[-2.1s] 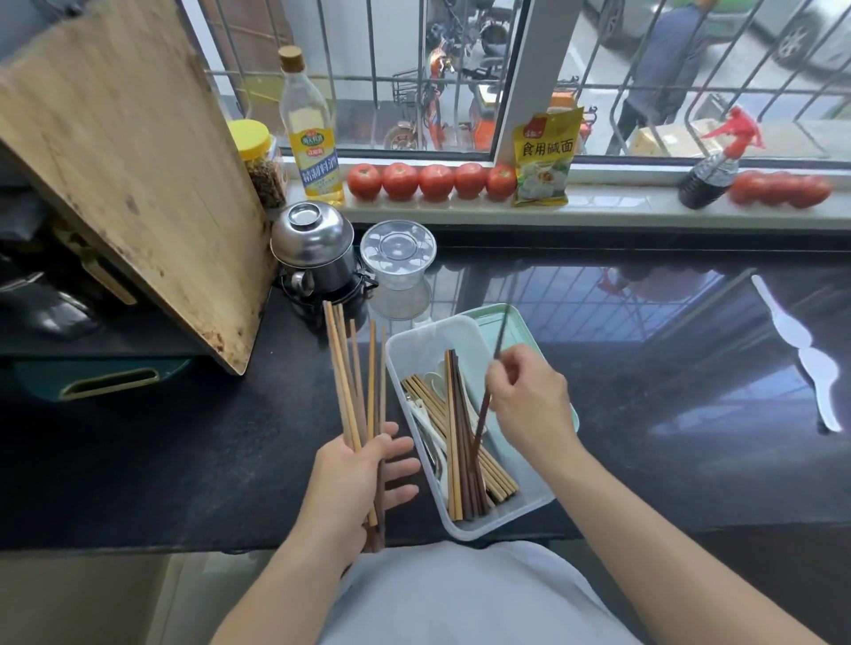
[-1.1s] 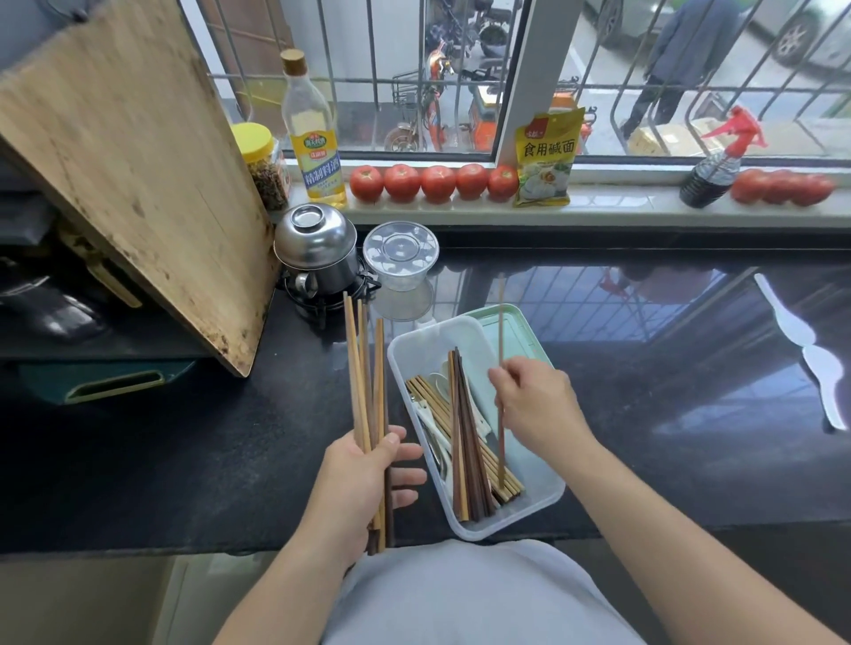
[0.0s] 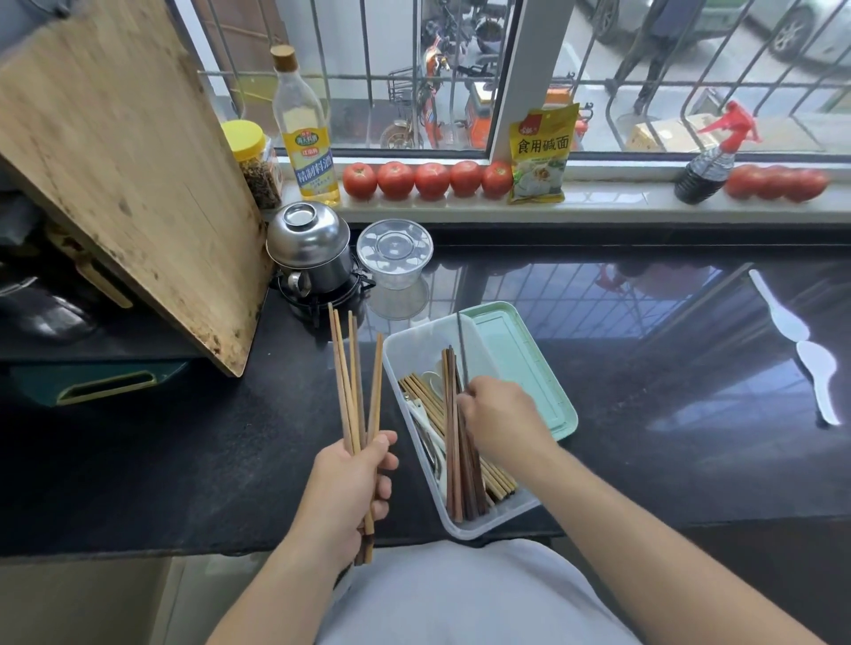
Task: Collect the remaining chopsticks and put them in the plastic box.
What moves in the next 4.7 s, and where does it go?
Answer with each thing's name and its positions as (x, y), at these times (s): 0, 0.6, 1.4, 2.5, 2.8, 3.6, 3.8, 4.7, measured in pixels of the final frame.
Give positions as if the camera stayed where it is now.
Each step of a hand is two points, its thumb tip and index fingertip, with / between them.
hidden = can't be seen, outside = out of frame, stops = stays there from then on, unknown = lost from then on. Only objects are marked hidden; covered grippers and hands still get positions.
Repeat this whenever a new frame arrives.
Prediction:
bunch of wooden chopsticks: (358, 426) (402, 429) (373, 417) (407, 413) (361, 403) (370, 408) (378, 405) (390, 412)
light wooden chopstick: hidden (420, 435) (457, 433) hidden hidden hidden hidden hidden
brown wooden chopstick: hidden hidden hidden (419, 402) (474, 402) hidden hidden hidden
light wooden chopstick: hidden hidden hidden hidden hidden (483, 371) (463, 417) hidden
left hand: (383, 437)/(393, 435) (419, 431)/(438, 434) (388, 423)/(407, 423) (416, 426)/(436, 436) (376, 414)/(398, 419) (378, 417)/(399, 422) (384, 416)/(399, 410) (394, 425)/(415, 448)
right hand: (467, 389)/(473, 409) (427, 415)/(422, 428) (457, 397)/(472, 417) (413, 403)/(406, 419) (473, 369)/(477, 396) (478, 358)/(484, 389) (458, 415)/(468, 426) (455, 402)/(468, 419)

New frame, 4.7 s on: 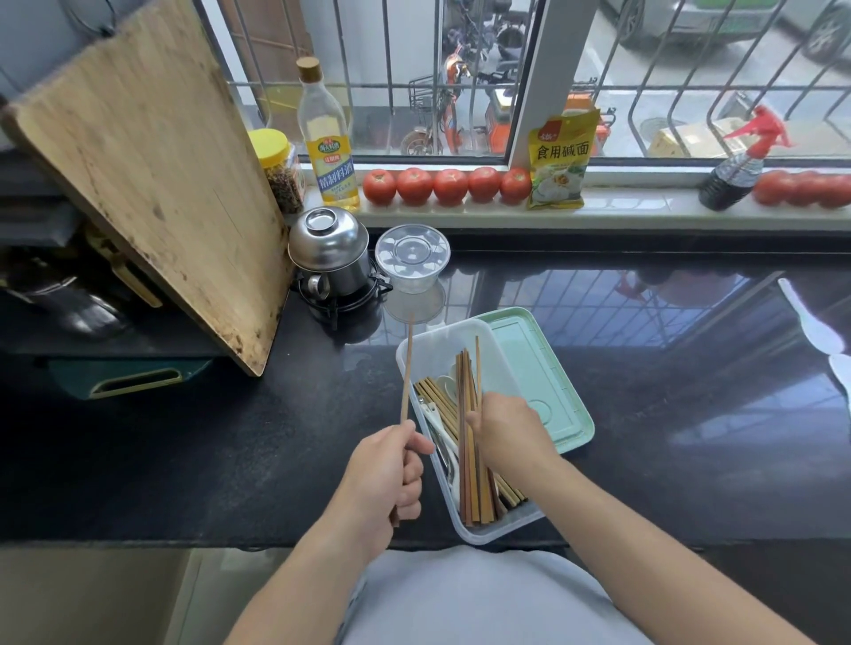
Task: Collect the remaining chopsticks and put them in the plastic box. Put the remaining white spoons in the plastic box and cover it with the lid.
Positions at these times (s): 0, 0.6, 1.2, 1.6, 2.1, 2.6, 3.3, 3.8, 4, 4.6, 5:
bunch of wooden chopsticks: (404, 415) (477, 444) stops
brown wooden chopstick: (404, 415) (499, 401) hidden hidden hidden hidden hidden hidden hidden hidden hidden
white plastic spoon: (843, 376) (843, 376) (843, 376) (843, 376) outside (748, 392) (568, 404) (354, 425) (367, 427) (455, 391) (442, 400)
white plastic spoon: (814, 323) (814, 323) (814, 323) (814, 323) (814, 323) (805, 301) (699, 389) (493, 406) (486, 395) (457, 391) (442, 400)
left hand: (408, 427)/(429, 450) (427, 438)/(444, 448) (494, 409)/(512, 407) (724, 422)/(738, 430) (845, 427)/(850, 437) (758, 396)/(762, 412) (578, 433)/(593, 424) (360, 450)/(373, 438) (369, 451)/(383, 437) (473, 407)/(483, 424) (418, 447)/(431, 432)
right hand: (470, 406)/(481, 424) (503, 390)/(503, 415) (572, 395)/(565, 416) (827, 437)/(811, 438) outside (807, 320)/(822, 312) (683, 368)/(685, 386) (497, 394)/(494, 398) (491, 386)/(481, 395) (482, 421)/(483, 451) (468, 428)/(460, 401)

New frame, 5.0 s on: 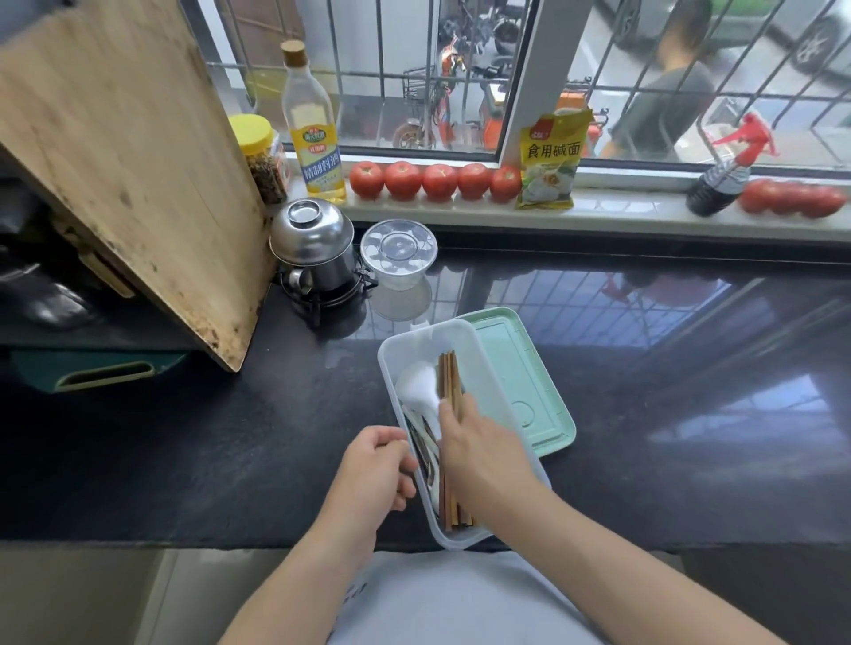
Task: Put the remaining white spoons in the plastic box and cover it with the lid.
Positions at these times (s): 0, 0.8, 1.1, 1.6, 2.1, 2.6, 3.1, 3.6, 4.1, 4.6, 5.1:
white plastic spoon: (423, 403) (440, 412) hidden hidden hidden hidden hidden hidden hidden hidden hidden
white plastic spoon: (423, 403) (440, 412) hidden hidden hidden hidden hidden hidden hidden hidden hidden
mint green lid: (520, 379) (520, 372) (592, 278) (477, 427) (456, 430) (459, 431) (460, 432) (461, 430) (634, 426) outside outside
clear plastic box: (459, 431) (459, 431) (459, 431) (459, 431) (459, 431) (459, 431) (459, 431) (455, 441) (614, 439) (820, 405) outside
left hand: (397, 451)/(411, 436) (411, 442)/(428, 427) (491, 362)/(499, 364) (450, 424)/(445, 408) (415, 425)/(406, 451) (434, 352)/(415, 317) (429, 344)/(418, 315) (431, 337)/(420, 308) (573, 465)/(565, 486) (692, 413)/(674, 406) outside
right hand: (448, 432)/(442, 404) (597, 403)/(587, 405) (639, 327)/(645, 320) (513, 387)/(510, 363) (499, 385)/(495, 389) (498, 386)/(500, 401) (501, 382)/(512, 402) (528, 479)/(544, 505) (707, 395)/(712, 375) (811, 419)/(845, 383) outside

